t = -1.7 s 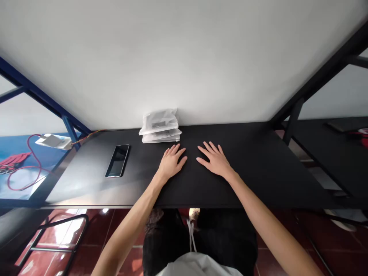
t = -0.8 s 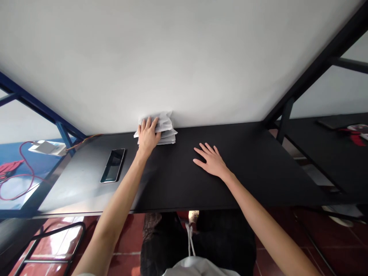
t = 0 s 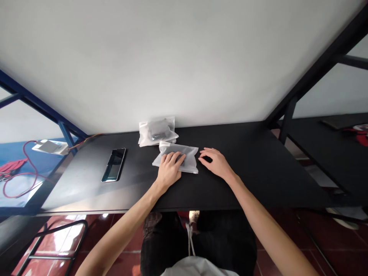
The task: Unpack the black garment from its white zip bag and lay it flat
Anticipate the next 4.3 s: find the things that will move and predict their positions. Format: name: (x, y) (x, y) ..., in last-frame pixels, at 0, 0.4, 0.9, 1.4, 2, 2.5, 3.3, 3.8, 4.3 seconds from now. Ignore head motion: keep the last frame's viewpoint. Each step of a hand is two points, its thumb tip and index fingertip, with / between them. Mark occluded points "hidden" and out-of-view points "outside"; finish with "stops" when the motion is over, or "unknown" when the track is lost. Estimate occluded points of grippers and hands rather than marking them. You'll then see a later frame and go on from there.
white translucent zip bag: (177, 158) (178, 157) (177, 158) (182, 156) (185, 157) (185, 156) (187, 156) (187, 158) (186, 164)
black garment: hidden hidden hidden hidden hidden hidden hidden (197, 171) (202, 189)
left hand: (175, 168)/(187, 155) (178, 167)/(186, 155) (192, 171)/(196, 168) (183, 167)/(184, 166) (159, 169)/(162, 169) (181, 173)/(186, 164) (186, 166)/(190, 153) (190, 174)/(195, 165) (191, 203)/(205, 194)
right hand: (199, 157)/(197, 158) (198, 168)/(190, 167) (195, 167)/(192, 170) (202, 165)/(197, 167) (206, 166)/(203, 167) (204, 166)/(201, 168) (204, 166)/(198, 167) (208, 161)/(202, 163) (208, 159)/(203, 158)

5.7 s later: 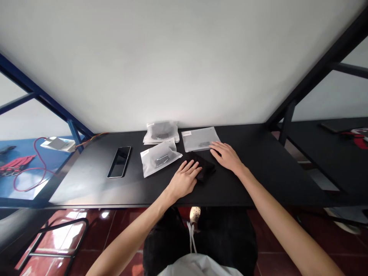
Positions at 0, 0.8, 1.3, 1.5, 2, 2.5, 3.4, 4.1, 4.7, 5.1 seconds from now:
white translucent zip bag: (201, 139) (209, 133) stops
black garment: (199, 166) (206, 162) (212, 162) (214, 161) (207, 166) (210, 167) (210, 167) (209, 177) (212, 176) (211, 174)
left hand: (193, 178)/(202, 169) (195, 178)/(206, 161) (211, 171)/(211, 167) (213, 167)/(210, 168) (185, 175)/(184, 177) (204, 170)/(204, 169) (187, 171)/(189, 167) (193, 187)/(189, 189) (200, 153)/(201, 152) (194, 148)/(191, 145)
right hand: (212, 151)/(207, 148) (222, 148)/(219, 148) (224, 147)/(225, 157) (223, 154)/(222, 159) (221, 170)/(215, 163) (221, 172)/(215, 164) (234, 170)/(230, 170) (245, 190)/(239, 188) (240, 158)/(234, 160) (233, 149)/(231, 152)

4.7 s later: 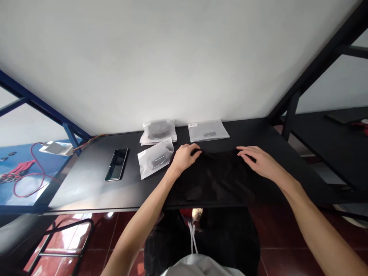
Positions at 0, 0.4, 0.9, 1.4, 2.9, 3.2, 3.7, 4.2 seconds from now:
white translucent zip bag: (155, 159) (155, 159) (155, 159) (146, 159) (181, 157) (182, 157) (184, 156) (187, 153)
black garment: (212, 176) (211, 174) (207, 171) (202, 177) stops
left hand: (199, 152)/(200, 150) (193, 147)/(190, 144) (179, 146)/(184, 143) (150, 168)/(152, 149) (180, 168)/(188, 153) (198, 169)/(201, 164) (191, 165)/(193, 169) (164, 163)/(166, 163)
right hand: (241, 156)/(235, 157) (233, 146)/(232, 149) (231, 139)/(228, 139) (203, 170)/(197, 159) (205, 164)/(198, 165) (206, 164)/(202, 167) (209, 163)/(205, 165) (212, 160)/(209, 162)

